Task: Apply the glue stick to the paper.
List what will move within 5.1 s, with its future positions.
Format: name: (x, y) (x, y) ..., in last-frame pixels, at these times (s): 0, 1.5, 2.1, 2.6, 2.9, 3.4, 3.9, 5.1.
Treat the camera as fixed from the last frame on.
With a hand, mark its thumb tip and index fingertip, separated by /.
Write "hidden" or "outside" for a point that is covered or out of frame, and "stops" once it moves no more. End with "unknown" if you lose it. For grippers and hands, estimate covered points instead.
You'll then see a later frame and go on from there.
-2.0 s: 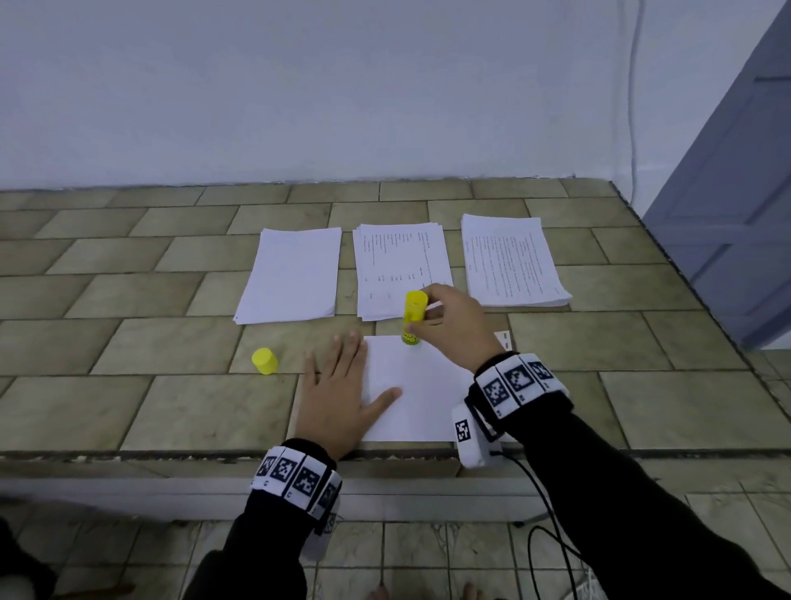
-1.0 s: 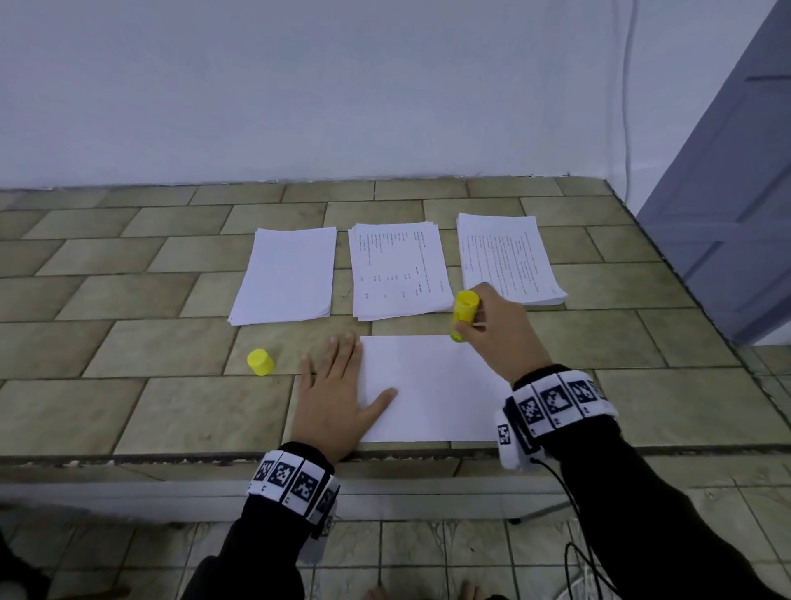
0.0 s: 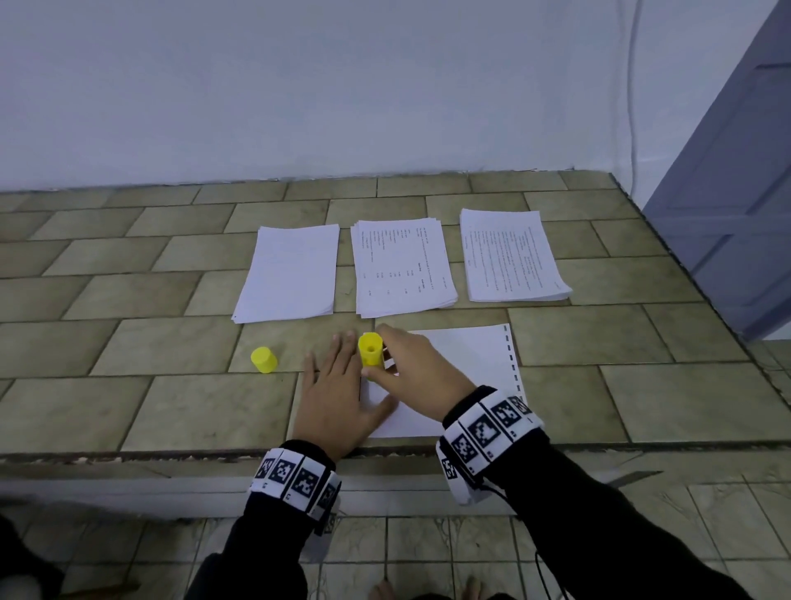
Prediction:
yellow glue stick: (371, 351) (378, 398) (510, 387) (442, 381) (379, 397) (380, 327) (431, 368) (459, 334)
left hand: (396, 392)/(367, 337) (369, 381)/(368, 341) (366, 373)/(368, 339) (366, 373)/(365, 339) (371, 379)/(367, 341) (367, 372)/(368, 339) (360, 371)/(366, 338) (384, 384)/(356, 340)
right hand: (360, 366)/(370, 352) (375, 417)/(375, 400) (499, 404)/(498, 398) (434, 399)/(430, 379) (377, 414)/(372, 394) (379, 348)/(384, 334) (426, 387)/(420, 370) (452, 352)/(460, 347)

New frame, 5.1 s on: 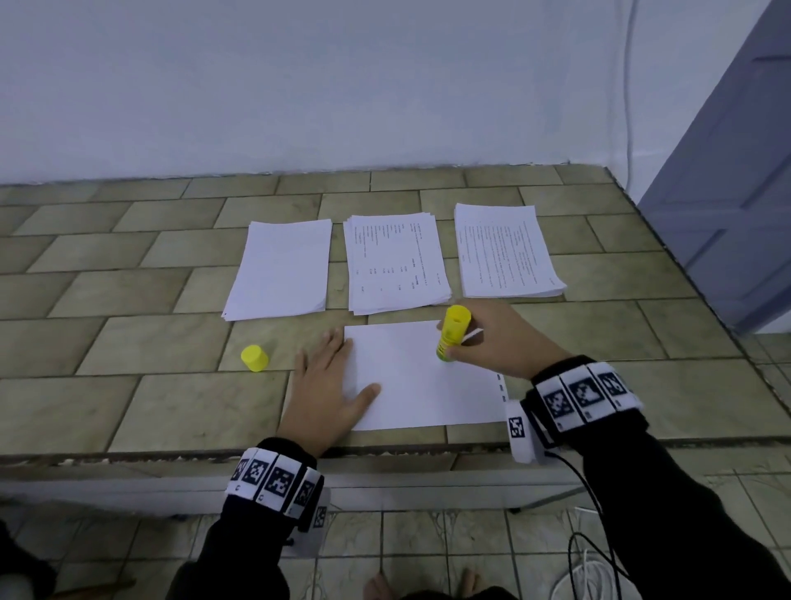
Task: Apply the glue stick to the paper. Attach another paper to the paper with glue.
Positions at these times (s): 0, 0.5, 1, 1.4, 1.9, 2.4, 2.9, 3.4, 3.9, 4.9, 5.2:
yellow glue stick: (452, 332) (482, 372) (477, 307) (495, 316) (531, 301) (553, 294) stops
sheet printed with lines of text: (504, 249) (504, 249) (504, 249) (504, 249) (504, 249) (504, 249) (501, 236) (501, 244) (412, 236) (418, 338) (420, 363)
left hand: (377, 382)/(349, 337) (385, 385)/(348, 335) (385, 385)/(347, 333) (385, 383)/(347, 334) (384, 384)/(347, 334) (383, 384)/(347, 333) (379, 380)/(349, 333) (378, 376)/(354, 332) (357, 362)/(343, 327) (347, 348)/(361, 336) (356, 369)/(366, 357)
right hand: (446, 350)/(453, 345) (479, 393)/(465, 376) (474, 326)/(470, 316) (491, 324)/(491, 299) (521, 308)/(537, 287) (538, 299)/(570, 274) (468, 265)/(481, 249) (481, 280)/(491, 277) (442, 285)/(440, 257) (488, 344)/(485, 329) (485, 363)/(481, 349)

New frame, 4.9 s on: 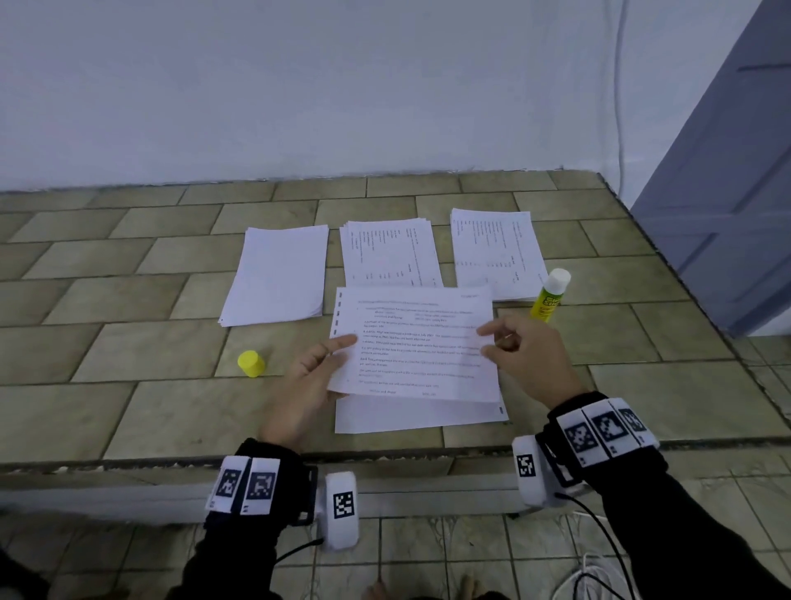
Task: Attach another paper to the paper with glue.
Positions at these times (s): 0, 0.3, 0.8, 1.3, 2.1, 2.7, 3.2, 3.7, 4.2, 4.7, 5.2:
sheet printed with lines of text: (414, 343) (417, 368) (420, 380) stops
left hand: (344, 353)/(357, 340) (352, 373)/(362, 361) (357, 393)/(358, 369) (362, 396)/(359, 372) (365, 400)/(362, 375) (364, 403)/(360, 377) (382, 368)/(366, 333) (378, 373)/(366, 354) (379, 373)/(366, 347) (379, 373)/(359, 342) (382, 375)/(357, 343)
right hand: (484, 348)/(480, 333) (481, 367)/(477, 352) (486, 385)/(480, 370) (490, 381)/(481, 369) (494, 381)/(484, 369) (495, 379)/(483, 368) (497, 375)/(482, 360) (382, 393)/(394, 375) (458, 360)/(485, 330) (420, 384)/(433, 338) (388, 388)/(403, 364)

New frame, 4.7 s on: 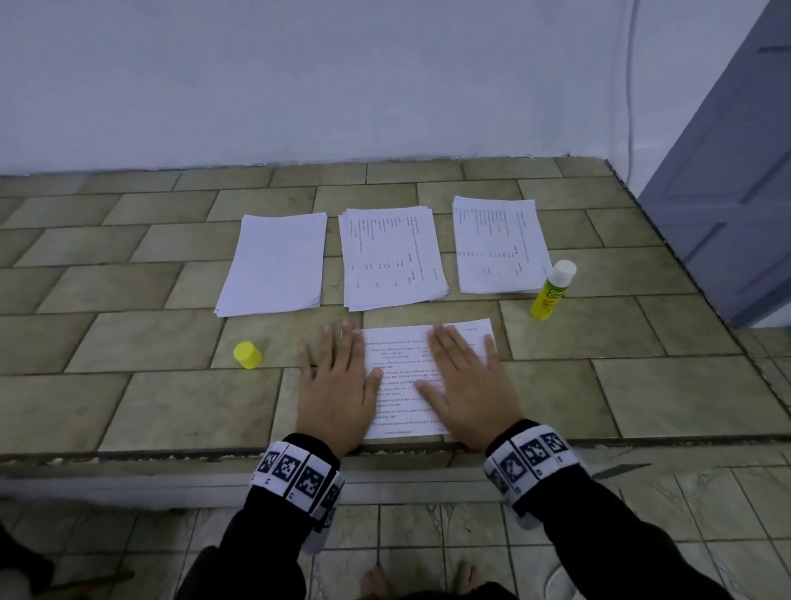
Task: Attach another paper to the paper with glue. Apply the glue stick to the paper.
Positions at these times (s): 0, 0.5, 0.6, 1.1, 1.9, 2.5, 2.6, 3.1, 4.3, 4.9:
yellow glue stick: (552, 291) (552, 291) (552, 291) (552, 291) (552, 291) (552, 291) (552, 291) (552, 291) (535, 293) (535, 291)
sheet printed with lines of text: (423, 377) (423, 376) (423, 376) (424, 379) (425, 327) (392, 262) stops
blank white sheet with dashed edge: (276, 264) (276, 264) (276, 264) (276, 264) (276, 264) (276, 264) (276, 264) (276, 264) (275, 261) (303, 216)
left hand: (378, 366)/(358, 333) (381, 368)/(356, 335) (380, 369)/(357, 335) (378, 363)/(356, 331) (384, 366)/(340, 317) (389, 369)/(355, 324) (389, 368)/(355, 324) (388, 367)/(356, 326) (310, 294)/(277, 285) (294, 228)/(275, 232)
right hand: (419, 377)/(433, 331) (387, 381)/(403, 356) (393, 380)/(408, 355) (475, 340)/(477, 320) (494, 282)/(486, 286) (445, 267)/(450, 272) (446, 268)/(449, 272) (438, 280)/(441, 274) (529, 293)/(545, 281) (528, 293)/(543, 280)

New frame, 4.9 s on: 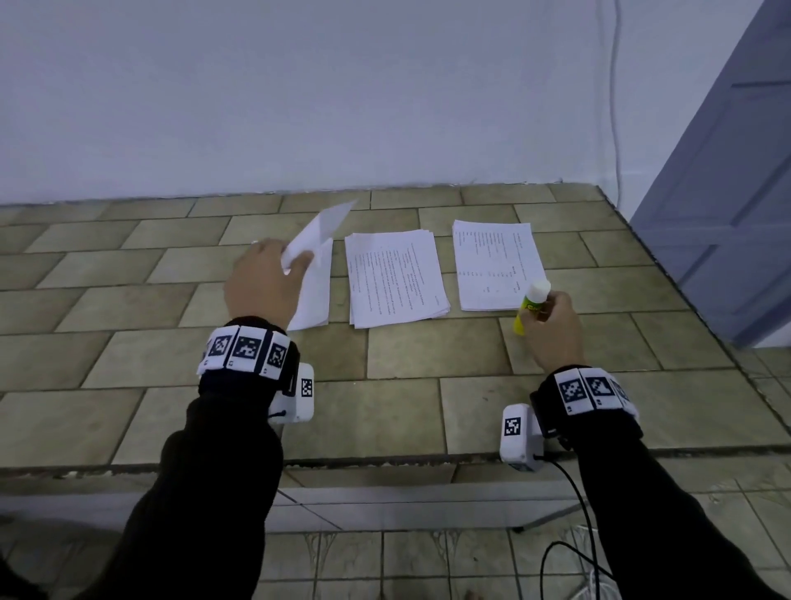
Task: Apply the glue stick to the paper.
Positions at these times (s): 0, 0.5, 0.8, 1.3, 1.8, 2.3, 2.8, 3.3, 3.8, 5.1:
yellow glue stick: (531, 307) (530, 307) (529, 311) (472, 319) (367, 320) (393, 323) (488, 314) (365, 356) (452, 350) (456, 400)
blank white sheet with dashed edge: (314, 238) (435, 363) (428, 387) (421, 388) stops
left hand: (304, 250)/(287, 253) (391, 399)/(403, 365) (370, 432)/(399, 389) (378, 397)/(358, 347) (381, 395)/(353, 345) (381, 395)/(352, 346) (380, 395)/(357, 342) (387, 398)/(360, 345) (382, 396)/(360, 347) (357, 385)/(363, 350)
right hand: (526, 309)/(540, 297) (526, 311)/(538, 297) (524, 317)/(536, 298) (467, 327)/(473, 303) (365, 340)/(371, 319) (389, 339)/(394, 319) (483, 324)/(488, 312) (360, 374)/(367, 363) (447, 349)/(458, 360) (449, 413)/(447, 400)

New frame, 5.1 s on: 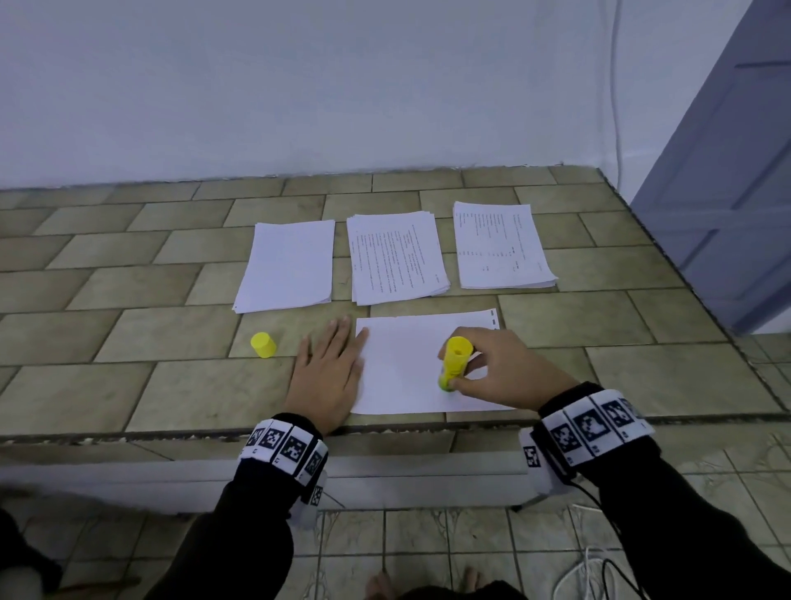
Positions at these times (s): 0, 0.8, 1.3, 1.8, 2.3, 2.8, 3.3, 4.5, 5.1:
yellow glue stick: (454, 362) (380, 369) (368, 322) (403, 319) (431, 362) (432, 298) (482, 349) (515, 325) (550, 284)
left hand: (359, 357)/(365, 326) (361, 357)/(359, 323) (357, 356)/(359, 322) (364, 359)/(359, 322) (391, 381)/(358, 325) stops
right hand: (447, 381)/(446, 369) (377, 388)/(380, 371) (369, 341)/(370, 325) (400, 340)/(406, 326) (427, 378)/(420, 360) (429, 317)/(432, 304) (480, 365)/(470, 350) (523, 326)/(524, 321) (541, 295)/(567, 279)

